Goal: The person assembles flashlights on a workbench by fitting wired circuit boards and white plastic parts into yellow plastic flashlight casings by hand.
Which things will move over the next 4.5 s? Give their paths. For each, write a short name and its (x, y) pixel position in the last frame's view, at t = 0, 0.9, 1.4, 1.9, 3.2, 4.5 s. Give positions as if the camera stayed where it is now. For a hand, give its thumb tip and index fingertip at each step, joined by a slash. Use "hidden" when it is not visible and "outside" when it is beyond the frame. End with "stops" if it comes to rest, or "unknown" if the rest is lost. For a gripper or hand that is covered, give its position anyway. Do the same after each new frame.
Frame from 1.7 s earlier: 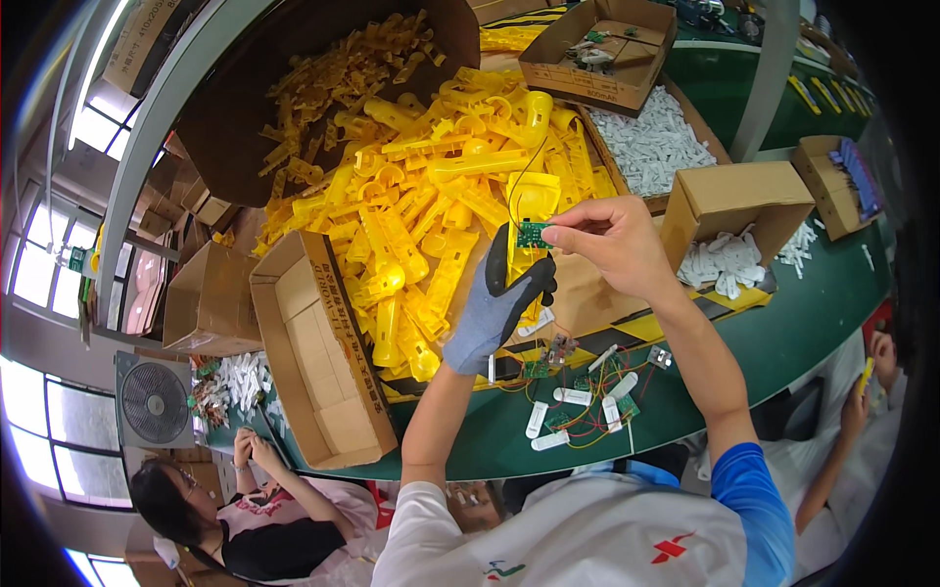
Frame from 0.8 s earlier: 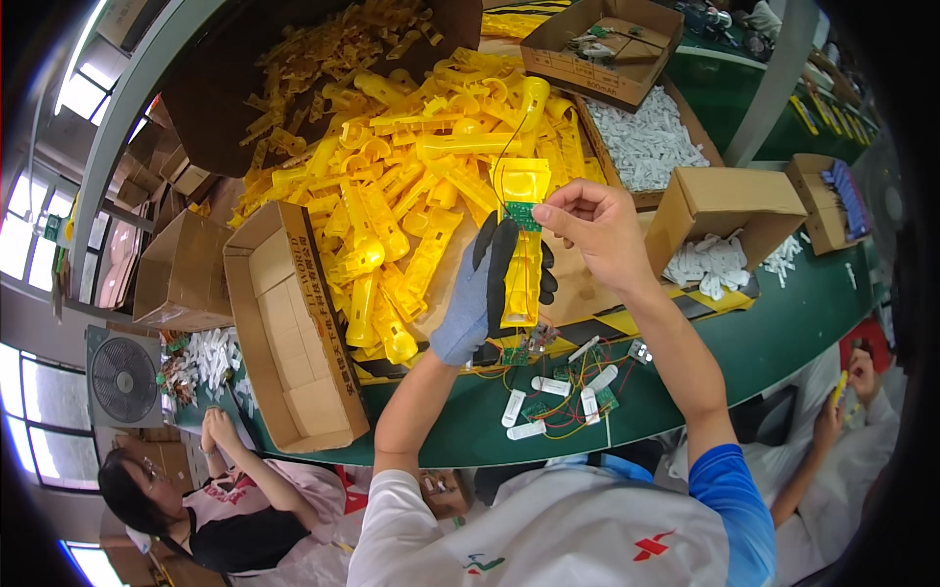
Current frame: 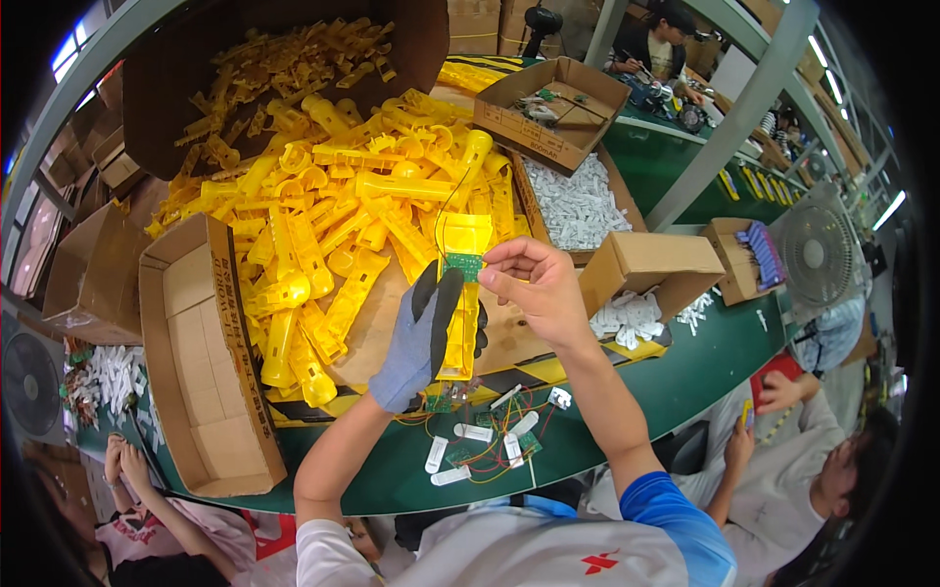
yellow flashlight casing: (461, 293) (448, 300) (460, 312) (522, 355) (437, 281) (432, 273)
green wired circuit board: (463, 267) (450, 256) (468, 271) (525, 324) (443, 266) (435, 264)
white plastic switch part: hidden (637, 331) (648, 325) (556, 342) (470, 264) (455, 263)
left hand: (452, 274)/(467, 278) (456, 261)/(449, 230) (475, 291)/(453, 228) (520, 335)/(508, 267) (447, 284)/(438, 244) (435, 277)/(425, 251)
right hand: (481, 277)/(486, 261) (625, 351)/(634, 336) (641, 341)/(646, 330) (579, 354)/(571, 341) (464, 289)/(470, 239) (455, 287)/(452, 249)

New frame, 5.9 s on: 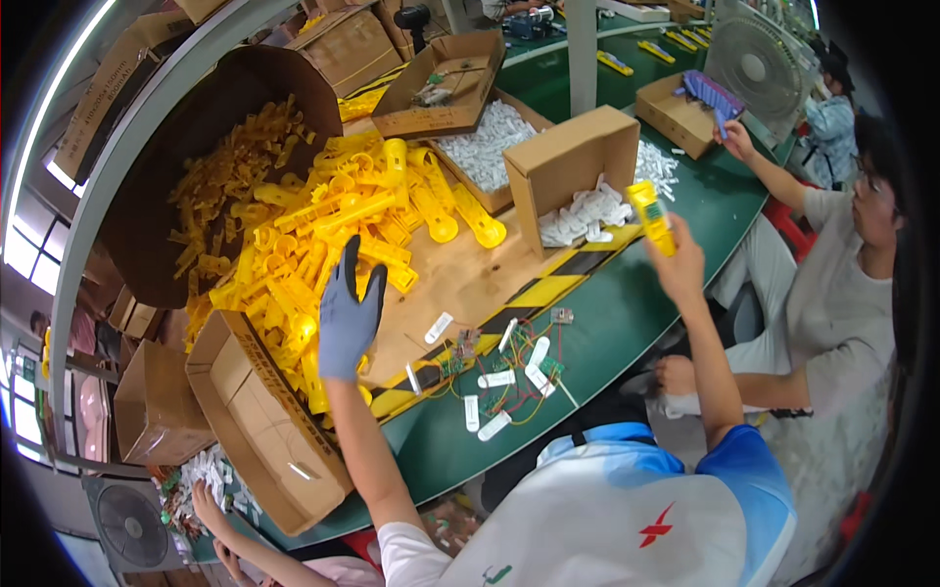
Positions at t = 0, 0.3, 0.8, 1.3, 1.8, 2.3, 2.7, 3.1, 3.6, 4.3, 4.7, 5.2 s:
yellow flashlight casing: (652, 219) (664, 223) (772, 252) (772, 252) (772, 252) (772, 252) (772, 252) (772, 252) (772, 252) hidden hidden hidden
green wired circuit board: (652, 213) (673, 227) (687, 216) hidden hidden hidden hidden hidden hidden hidden hidden hidden
yellow flashlight casing: (376, 249) (376, 249) (381, 250) (361, 286) (450, 352) (452, 375) (435, 383) (419, 374) (451, 337) (412, 332) (409, 329) (396, 320)
green wired circuit board: (561, 316) (561, 316) (566, 313) (533, 255) (478, 304) (480, 281) (459, 314) (461, 310) (514, 346) (494, 326) (465, 338) (275, 292)
left hand: (388, 276)/(355, 236) (420, 282)/(385, 258) (395, 251)/(342, 253) (368, 300)/(364, 279) (445, 380)/(474, 343) (444, 395)/(476, 363) (435, 400)/(473, 370) (430, 382)/(454, 358) (425, 361)/(458, 340) (395, 360)/(411, 331) (403, 345)/(411, 327) (401, 335)/(393, 326)
right hand: (645, 244)/(659, 214) (658, 250)/(677, 225) (563, 325)/(566, 306) (531, 274)/(528, 244) (487, 315)/(477, 291) (484, 285)/(480, 274) (465, 325)/(461, 314) (470, 311)/(456, 308) (511, 368)/(481, 337) (481, 320)/(470, 292) (478, 331)/(464, 322) (217, 116)/(238, 121)

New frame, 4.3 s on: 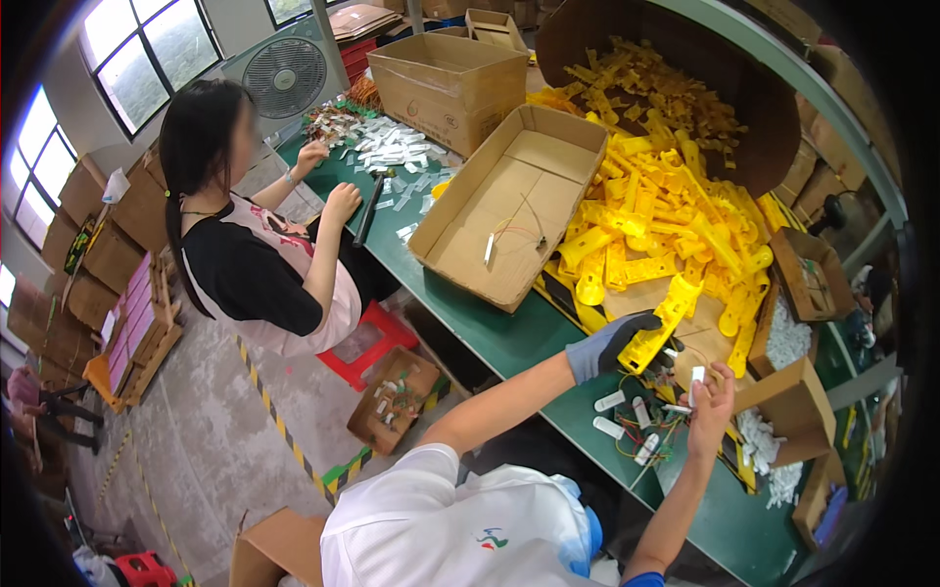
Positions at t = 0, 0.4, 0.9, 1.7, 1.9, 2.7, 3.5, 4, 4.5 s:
yellow flashlight casing: (661, 323) (660, 318) (648, 299) (657, 306) (651, 307) (661, 292) (722, 279) (736, 239) (734, 274)
green wired circuit board: (687, 393) (677, 373) (768, 236) (811, 293) (818, 279) hidden hidden hidden hidden
green wired circuit board: hidden hidden hidden hidden hidden hidden (806, 476) (787, 412) (771, 396)
left hand: (661, 321)/(678, 326) (657, 321)/(665, 321) (645, 312)/(647, 302) (648, 320)/(650, 304) (645, 321)/(647, 305) (661, 312)/(665, 279) (711, 279)/(717, 273) (742, 274)/(744, 209) (737, 309)/(742, 262)
right hand: (701, 382)/(715, 365) (702, 384)/(702, 370) (859, 194)/(848, 196) (850, 237)/(851, 240) (850, 260)/(856, 260) (684, 438)/(703, 425) (832, 373)/(844, 378) (785, 322)/(779, 311) (786, 315)/(776, 314)

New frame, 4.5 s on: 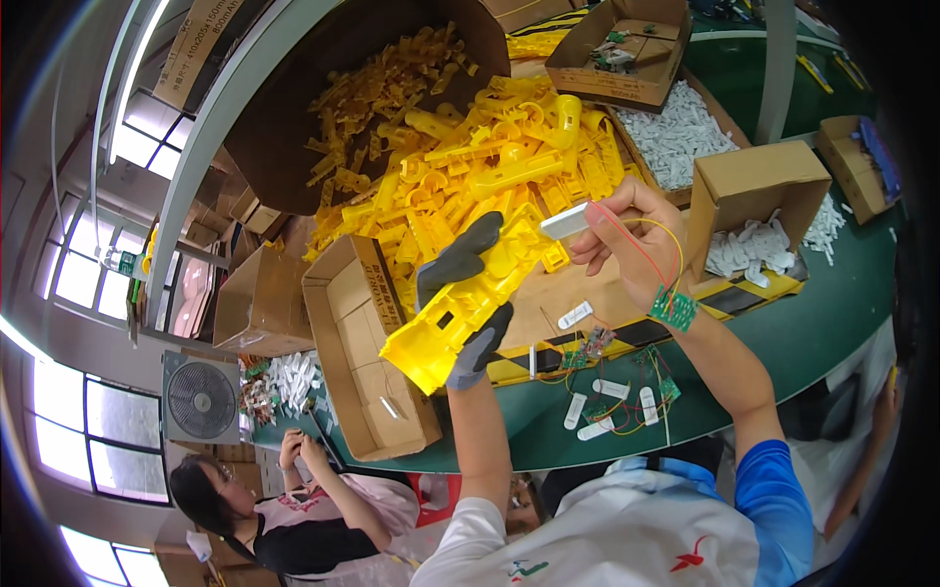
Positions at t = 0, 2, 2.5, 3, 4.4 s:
yellow flashlight casing: (473, 298) (381, 293) (389, 288) (397, 284) (543, 256)
green wired circuit board: (673, 308) (543, 275) (564, 213) (596, 211) (551, 234)
left hand: (523, 307)/(473, 266) (383, 318)/(356, 253) unknown
right hand: (591, 216)/(586, 220) (548, 294)/(524, 261) (564, 229)/(562, 203) (611, 208)/(594, 184) (571, 243)/(568, 236)

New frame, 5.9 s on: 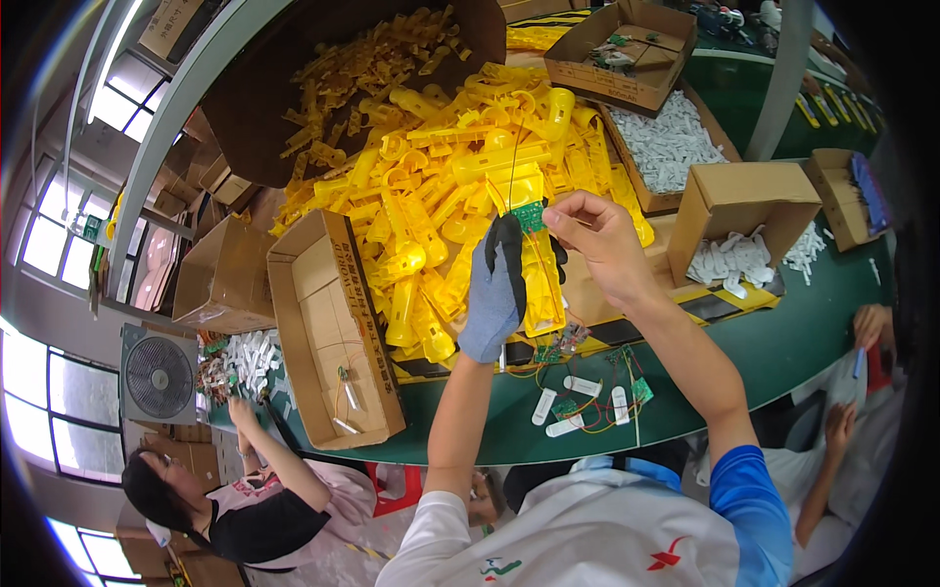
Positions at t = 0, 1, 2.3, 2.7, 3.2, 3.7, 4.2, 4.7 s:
yellow flashlight casing: (530, 247) (519, 252) (572, 270) (593, 277) (555, 259) (551, 257) (546, 266) (543, 249)
green wired circuit board: (529, 217) (517, 223) (582, 249) (602, 254) (550, 234) (548, 233) (547, 239) (550, 229)
white plastic switch part: hidden hidden (722, 250) (706, 288) (589, 226) (586, 222) (591, 229) (594, 221)
left hand: (512, 221)/(540, 227) (492, 230)/(530, 218) (551, 253)/(558, 223) (575, 257)/(584, 229) (543, 247)/(552, 230) (528, 239)/(537, 221) (533, 248)/(539, 229) (530, 239)/(511, 204)
right hand: (549, 217)/(548, 220) (536, 226)/(546, 233) (722, 261)/(731, 254) (700, 296)/(692, 283) (570, 241)/(576, 224) (564, 231)/(570, 221) (567, 239)/(575, 228) (568, 235)/(578, 231)

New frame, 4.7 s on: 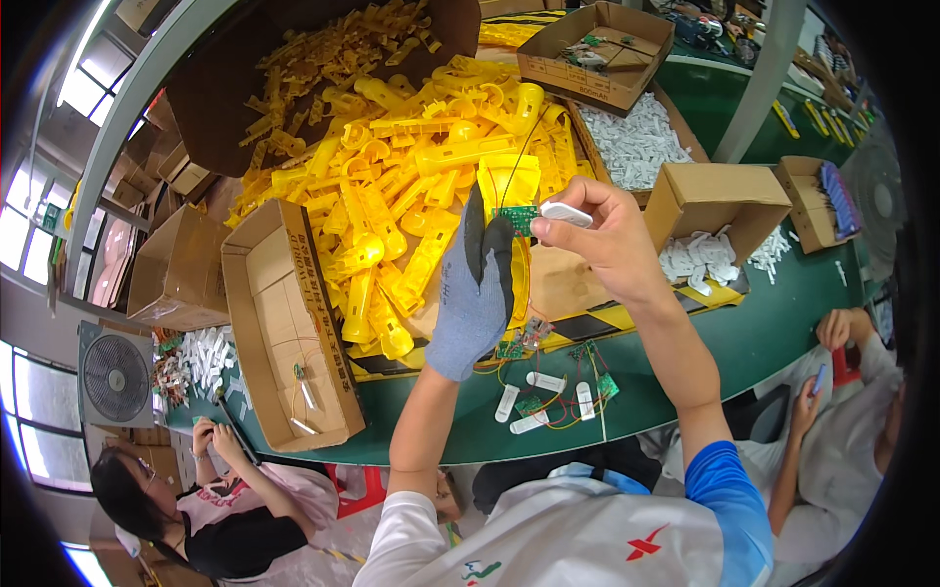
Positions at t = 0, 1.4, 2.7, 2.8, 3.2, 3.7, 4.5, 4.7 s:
green wired circuit board: (519, 222) (510, 214) (500, 214) (501, 214) (495, 217) (498, 221) (520, 225) (508, 219)
white plastic switch part: (566, 214) (553, 201) (538, 189) (532, 213) (534, 221) (536, 225) (549, 238) (542, 227)
left hand: (498, 231)/(477, 195) (493, 223)/(490, 204) (493, 211)/(495, 201) (492, 215)/(488, 199) (487, 220)/(472, 196) (487, 229)/(468, 205) (506, 233)/(509, 189) (498, 230)/(500, 190)
right hand: (538, 227)/(548, 224) (529, 208)/(539, 207) (553, 187)/(531, 180) (539, 201)/(518, 191) (524, 224)/(529, 215) (524, 228)/(534, 221) (532, 226)/(548, 228) (524, 235)/(531, 219)

